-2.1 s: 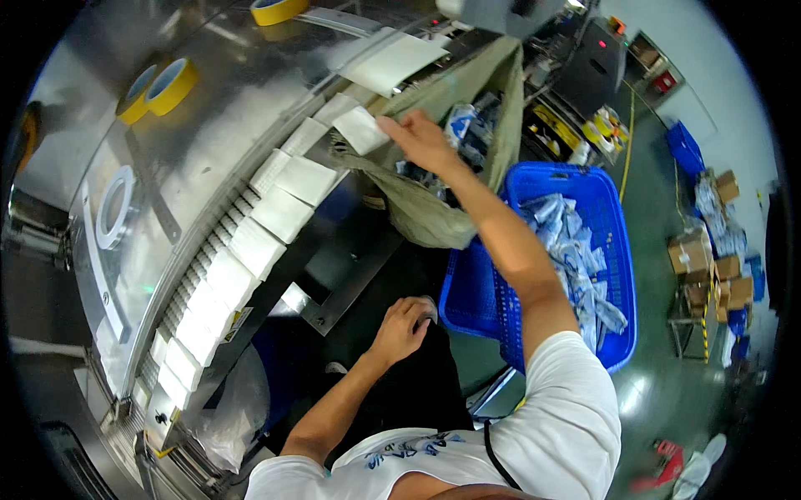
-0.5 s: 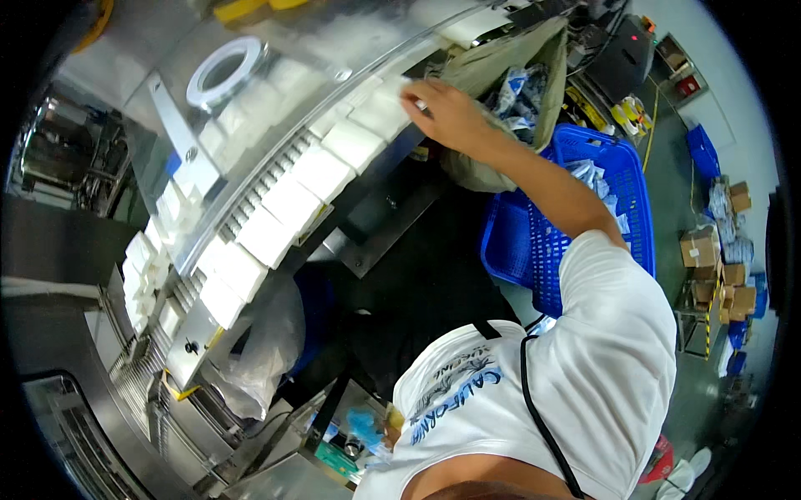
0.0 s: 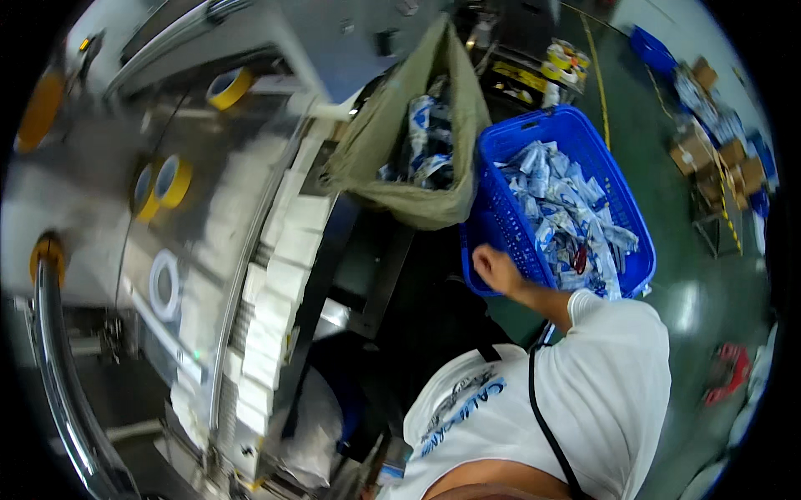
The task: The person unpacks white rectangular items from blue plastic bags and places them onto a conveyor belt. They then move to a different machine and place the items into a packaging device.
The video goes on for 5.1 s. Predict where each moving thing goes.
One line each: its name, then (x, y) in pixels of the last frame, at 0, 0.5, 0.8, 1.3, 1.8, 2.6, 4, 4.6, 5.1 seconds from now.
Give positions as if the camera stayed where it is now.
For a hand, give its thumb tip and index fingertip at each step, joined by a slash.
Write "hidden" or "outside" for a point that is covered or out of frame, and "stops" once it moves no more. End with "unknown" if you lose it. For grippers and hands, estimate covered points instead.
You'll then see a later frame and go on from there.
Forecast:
white tissue stack: hidden hidden hidden hidden hidden hidden hidden (449, 303) (421, 299)
small blue and white plastic wrapper: hidden hidden hidden hidden hidden hidden (452, 307) (462, 290) (421, 305)
empty blue plastic basket: (479, 256) (479, 256) (483, 251) (488, 286) (496, 304) stops
left hand: (399, 405)/(394, 409) (356, 379)/(350, 381) (359, 390)/(353, 393) (343, 375)/(343, 374) (362, 402)/(360, 406) (374, 390)/(375, 394) (431, 301)/(436, 294) (460, 323)/(442, 313) (402, 339)/(399, 325)
right hand: (479, 262)/(479, 258) (501, 313)/(503, 300) (488, 300)/(490, 281) (495, 338)/(493, 323) (553, 258)/(551, 254) (494, 233)/(495, 213) (587, 273)/(590, 274) (468, 297)/(462, 280) (438, 302)/(429, 295)

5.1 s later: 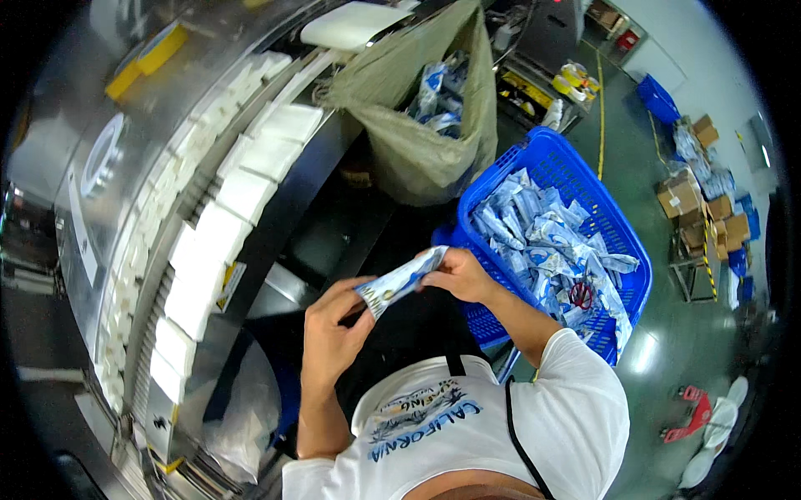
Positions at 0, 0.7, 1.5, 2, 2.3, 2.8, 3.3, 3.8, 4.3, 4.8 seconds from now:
white tissue stack: (406, 268) (357, 249) (355, 282) (365, 291) (360, 299) (334, 292) (180, 243) (215, 203) hidden hidden
small blue and white plastic wrapper: (400, 280) (447, 110) (447, 110) (447, 110) (447, 110) (447, 110) (447, 110) hidden hidden hidden
left hand: (376, 310)/(375, 291) (323, 278)/(329, 272) (313, 312)/(310, 291) (334, 333)/(325, 301) (328, 322)/(322, 303) (285, 309)/(271, 288) (318, 340)/(312, 327) (355, 333)/(354, 321) (409, 310)/(407, 300) (436, 308)/(436, 298)
right hand: (424, 278)/(415, 268) (473, 78)/(483, 76) (372, 262)/(362, 265) (395, 300)/(381, 315) (410, 268)/(373, 246) (317, 301)/(308, 278) (158, 223)/(172, 225) (424, 128)/(422, 117) (588, 273)/(587, 270) (570, 284)/(580, 282)

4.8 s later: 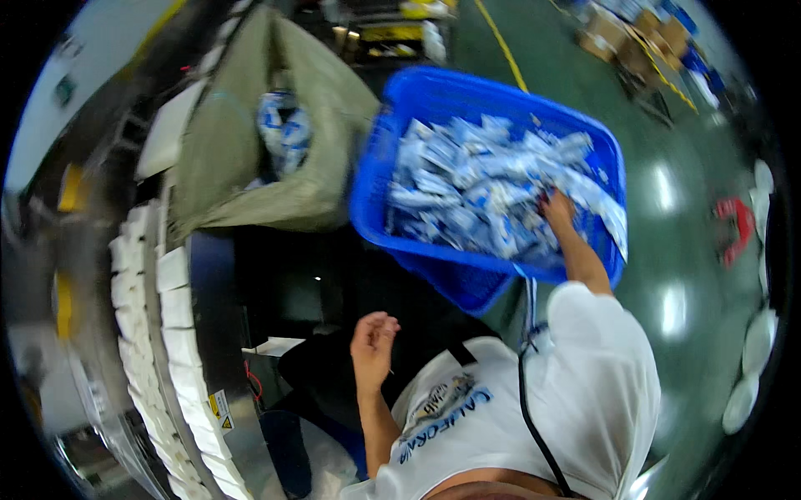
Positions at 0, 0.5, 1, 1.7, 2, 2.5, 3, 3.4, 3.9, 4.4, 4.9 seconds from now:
red-handled scissors: (544, 204) (550, 230) (570, 210) (508, 150) (498, 238) (543, 233) stops
long blue and white wrapper strip: (588, 195) (588, 195) (588, 195) (430, 257) (433, 314) (413, 362) (349, 367) (395, 341) (310, 414) (383, 350) (303, 380)
left hand: (391, 326)/(387, 315) (451, 204)/(444, 194) (475, 234)/(470, 228) (428, 291)/(416, 254) (402, 386)/(401, 375) (348, 429)/(354, 413) (292, 417)/(288, 404) (362, 392)/(302, 362) (200, 417)/(182, 397) (423, 365)/(384, 324) (286, 366)/(270, 363)
right hand: (542, 200)/(552, 191) (546, 233)/(545, 220) (563, 212)/(569, 196) (469, 132)/(465, 130) (478, 236)/(478, 230) (454, 255)/(447, 205) (423, 317)/(397, 300) (312, 403)/(278, 393) (398, 373)/(392, 358) (389, 335)/(357, 317) (384, 388)/(347, 327)

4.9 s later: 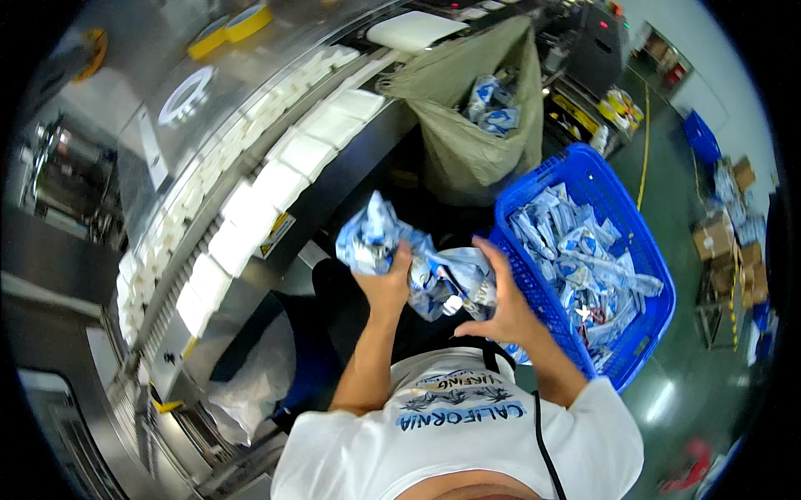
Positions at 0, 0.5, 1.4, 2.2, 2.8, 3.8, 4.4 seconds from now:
long blue and white wrapper strip: (413, 260) (436, 262) (335, 310) (442, 252) (384, 261) (489, 95) (431, 175)
left hand: (406, 241)/(391, 229) (425, 287)/(402, 219) (379, 310)/(344, 270) (466, 277)/(460, 240) (353, 265)/(340, 240) (488, 113)/(473, 105) (469, 175)/(466, 171)
right hand: (460, 318)/(479, 250) (551, 283)/(553, 268) (504, 345)/(504, 327) (445, 193)/(453, 157) (536, 293)/(535, 273) (493, 138)/(501, 143) (489, 142)/(497, 148)

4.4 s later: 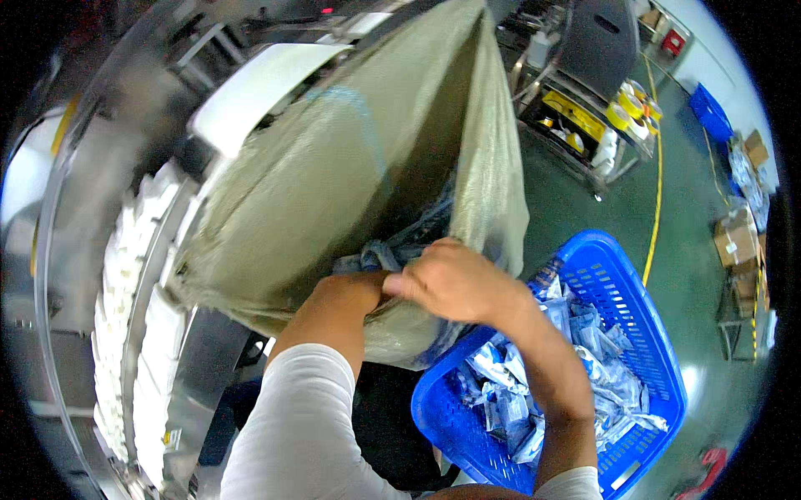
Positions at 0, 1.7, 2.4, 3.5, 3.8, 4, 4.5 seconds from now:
red-handled scissors: (556, 483) (556, 483) (556, 483) (556, 483) (556, 483) (564, 460) (580, 447)
shorter blue and white wrapper strip: (628, 415) outside outside (511, 448) (474, 443) (464, 438) (440, 432)
left hand: (424, 254)/(422, 245) outside unknown
right hand: (400, 293)/(425, 285) outside (465, 433)/(465, 399) outside/(470, 490) (561, 458)/(579, 443) (577, 436)/(585, 429) (571, 445)/(583, 437)

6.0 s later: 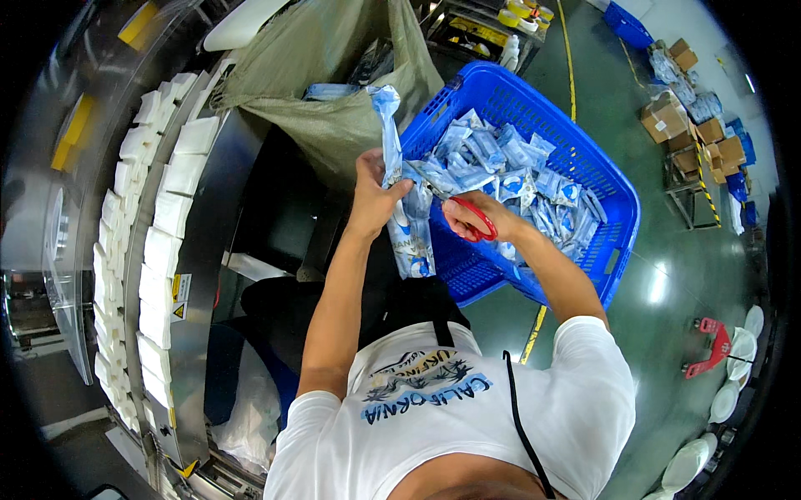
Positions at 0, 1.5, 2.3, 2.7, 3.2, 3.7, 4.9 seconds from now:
red-handled scissors: (468, 215) hidden (519, 245) stops
shorter blue and white wrapper strip: (403, 200) (356, 246) (360, 371) (368, 329) (498, 173) (424, 164) (392, 233)
left hand: (412, 182)/(387, 152) (361, 228)/(344, 190) (270, 448)/(253, 434) (257, 389)/(285, 385) (367, 214)/(404, 205) (381, 176)/(375, 153) (359, 247)/(368, 240)
right hand: (447, 202)/(461, 232) (464, 242)/(454, 197) (383, 206)/(388, 210) (429, 143)/(411, 148) (616, 22)/(604, 11) (475, 176)/(462, 139) (406, 219)/(422, 210)

